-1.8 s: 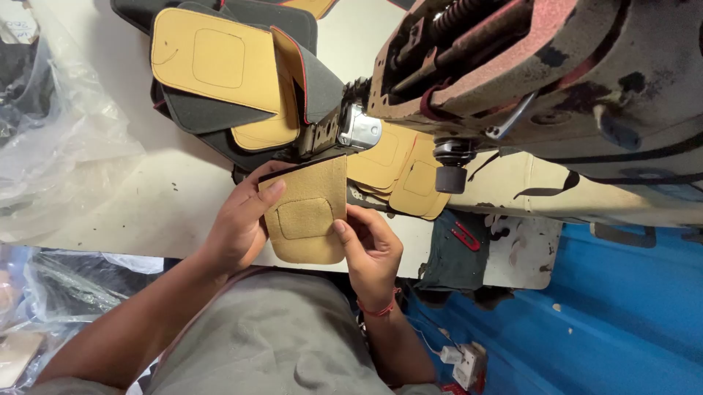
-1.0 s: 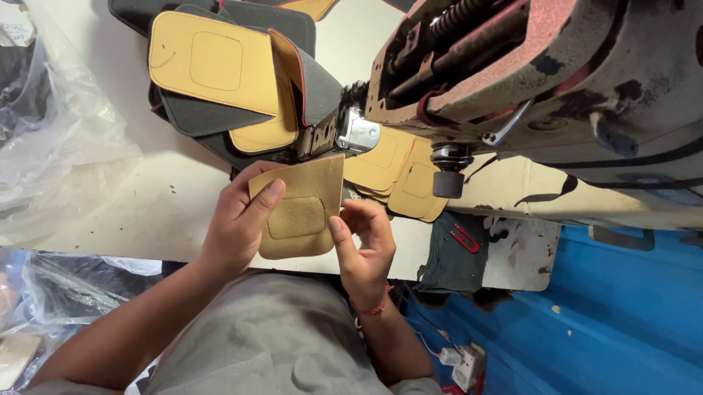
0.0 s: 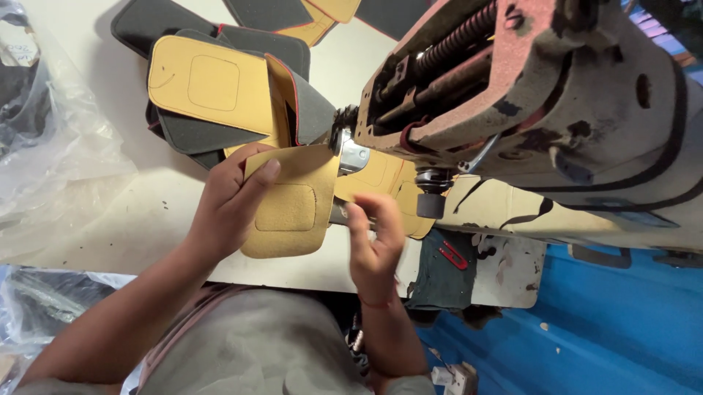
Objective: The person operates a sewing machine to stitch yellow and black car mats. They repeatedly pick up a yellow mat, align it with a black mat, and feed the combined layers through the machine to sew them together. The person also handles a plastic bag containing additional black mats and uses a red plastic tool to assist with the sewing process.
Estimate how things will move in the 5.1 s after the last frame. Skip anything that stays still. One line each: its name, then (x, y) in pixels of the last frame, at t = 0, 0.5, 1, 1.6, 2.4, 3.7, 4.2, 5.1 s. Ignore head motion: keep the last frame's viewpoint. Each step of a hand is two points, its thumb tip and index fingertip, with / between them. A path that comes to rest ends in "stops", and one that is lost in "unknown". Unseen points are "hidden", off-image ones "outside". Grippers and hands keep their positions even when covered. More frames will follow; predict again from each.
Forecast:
yellow and black mat: (289, 202) (293, 194) (292, 191) (289, 190) (289, 145) (270, 134) (263, 144) (268, 150)
gray sewing machine lever: (601, 257) (575, 256) (601, 258) stops
left hand: (274, 165)/(286, 165) (276, 157)/(289, 159) (278, 151)/(299, 142) (266, 198)/(286, 188) (283, 166)/(295, 158) (277, 163)/(288, 159) (288, 176)/(288, 172) (278, 169)/(272, 157)
right hand: (353, 207)/(354, 203) (530, 243)/(563, 242) (347, 238)/(344, 217) (317, 242)/(305, 238) (324, 205)/(308, 209) (305, 239)/(305, 240) stops

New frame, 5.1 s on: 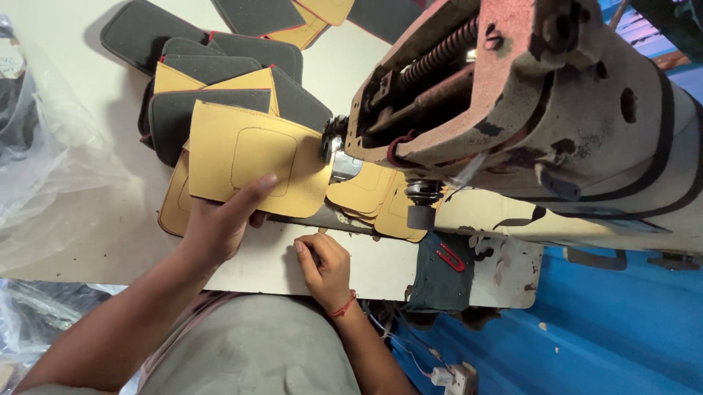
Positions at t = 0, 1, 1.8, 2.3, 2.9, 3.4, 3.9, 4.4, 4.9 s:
yellow and black mat: (261, 158) (259, 143) (278, 181) (278, 178) (280, 177) (285, 149) (292, 117) (292, 106) (254, 212)
gray sewing machine lever: (595, 259) (595, 259) (595, 259) (595, 259) (595, 259) (595, 259) (598, 263) (579, 263) (585, 265)
left hand: (269, 179)/(264, 166) (277, 159)/(279, 161) (321, 261)/(331, 270) (262, 180)/(236, 134) (260, 214)/(248, 176) (284, 195)/(272, 156) (292, 160)/(282, 122) (289, 143)/(268, 96) (235, 195)/(230, 190)
right hand: (299, 244)/(299, 245) (298, 243)/(298, 244) (306, 249)/(306, 233) (296, 244)/(286, 232) (315, 230)/(300, 232) (326, 204)/(312, 208) (565, 255)/(590, 251) (538, 254)/(572, 248) (540, 250)/(577, 246)

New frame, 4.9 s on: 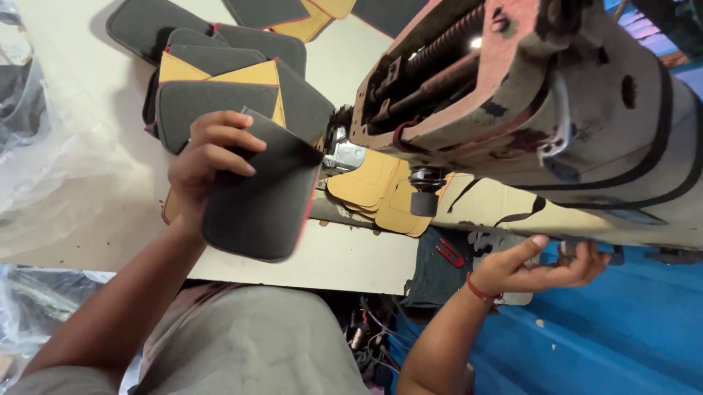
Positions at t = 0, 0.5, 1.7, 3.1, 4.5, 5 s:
yellow and black mat: (264, 192) (268, 190) (303, 137) stops
translucent plastic bag: (57, 167) (57, 167) (57, 167) (3, 167) (21, 139) outside
stack of black mats: hidden hidden hidden (67, 155) (110, 192) (151, 278)
left hand: (247, 172)/(242, 168) (262, 168)/(250, 170) outside (104, 200)/(68, 165) (65, 217)/outside outside
right hand: (546, 240)/(583, 238) (547, 240)/(586, 238) (535, 229)/(579, 230) (122, 95)/(110, 98) (106, 196)/(99, 160) (227, 292)/(185, 201)

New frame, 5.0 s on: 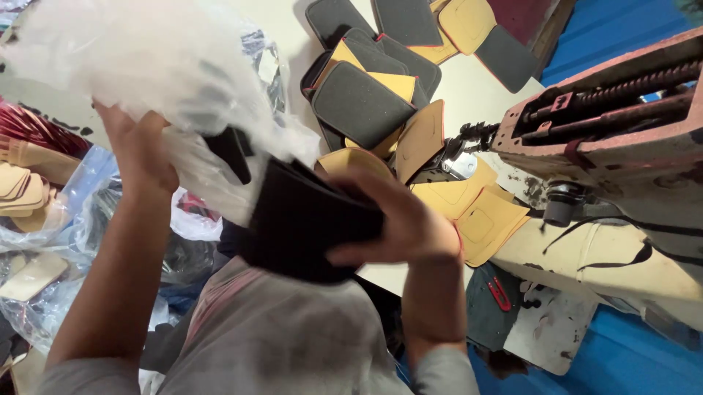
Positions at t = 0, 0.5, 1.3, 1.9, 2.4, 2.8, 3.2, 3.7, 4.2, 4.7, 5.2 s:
translucent plastic bag: (165, 77) (204, 123) (230, 139) stops
stack of black mats: (310, 223) (407, 250) (397, 241) (419, 242) (439, 211) stops
single black mat: hidden hidden hidden hidden (407, 256) (408, 255) (410, 255) (408, 254) (407, 257) (404, 253) (393, 246)
stack of yellow mats: (483, 223) (483, 223) (483, 223) (483, 223) (483, 223) (483, 223) (491, 232) (533, 245) (485, 205) (523, 221) (495, 217)
left hand: (162, 115)/(107, 67) (224, 132)/(216, 115) (362, 203)/(381, 180) (362, 218)/(369, 212) (394, 254)/(397, 207) (399, 255)/(395, 246) (400, 255)/(397, 246) (400, 255)/(396, 245) (397, 255)/(392, 245) (394, 251)/(393, 241) (386, 249)/(383, 241)
right hand: (338, 260)/(329, 173) (418, 267)/(432, 237) (387, 255)/(426, 230) (386, 265)/(424, 241) (404, 273)/(413, 252) (473, 257)/(497, 254) (463, 246)/(505, 242) (500, 263)/(546, 262) (452, 211)/(491, 199) (428, 190)/(437, 170) (453, 229)/(504, 221)

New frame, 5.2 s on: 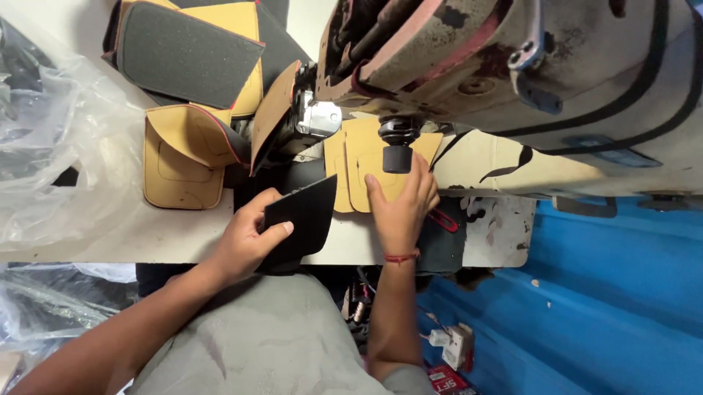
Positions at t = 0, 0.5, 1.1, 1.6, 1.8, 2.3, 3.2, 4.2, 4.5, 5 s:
single black mat: (299, 222) (305, 230) (298, 188) (332, 177) (332, 174) hidden hidden hidden hidden hidden
single yellow mat: (379, 167) (383, 166) (329, 219) (294, 217) (292, 218) (286, 210) (266, 184) (268, 175) (266, 177) (267, 170)
gray sewing machine lever: (584, 206) (584, 206) (584, 206) (584, 206) (584, 206) (584, 206) (584, 206) (560, 208) (580, 204) (586, 204)
left hand: (291, 228)/(288, 220) (298, 229)/(301, 217) (290, 205)/(299, 185) (270, 200)/(284, 184) (272, 203)/(282, 184) (263, 193)/(273, 175) (248, 158)/(257, 140) (251, 145)/(261, 127) (244, 146)/(258, 130) (250, 176)/(253, 139)
right hand: (368, 180)/(415, 154) (389, 181)/(404, 182) (354, 226)/(356, 220) (324, 229)/(333, 206) (326, 229)/(335, 211) (329, 214)/(337, 194) (312, 170)/(307, 180) (514, 200)/(547, 196) (547, 204)/(562, 193) (307, 214)/(313, 200)

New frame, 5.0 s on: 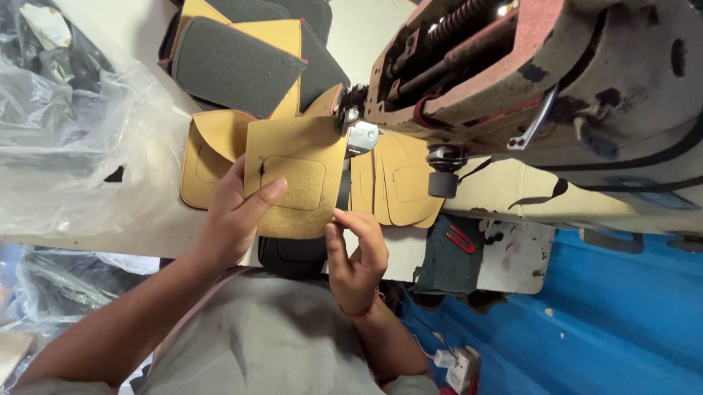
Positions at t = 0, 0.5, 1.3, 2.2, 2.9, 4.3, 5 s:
single yellow mat: (294, 180) (295, 183) (298, 170) (307, 95) (295, 86) (281, 133) (287, 118)
left hand: (279, 185)/(283, 147) (277, 185)/(287, 166) (284, 199)/(299, 173) (302, 118)/(313, 101) (297, 107)/(297, 100) (277, 148)/(288, 150) (288, 133)/(299, 142)
right hand: (330, 226)/(337, 213) (326, 233)/(318, 234) (330, 226)/(317, 223) (306, 221)/(300, 219) (303, 229)/(300, 225) (296, 230)/(298, 226) (295, 231)/(296, 225)

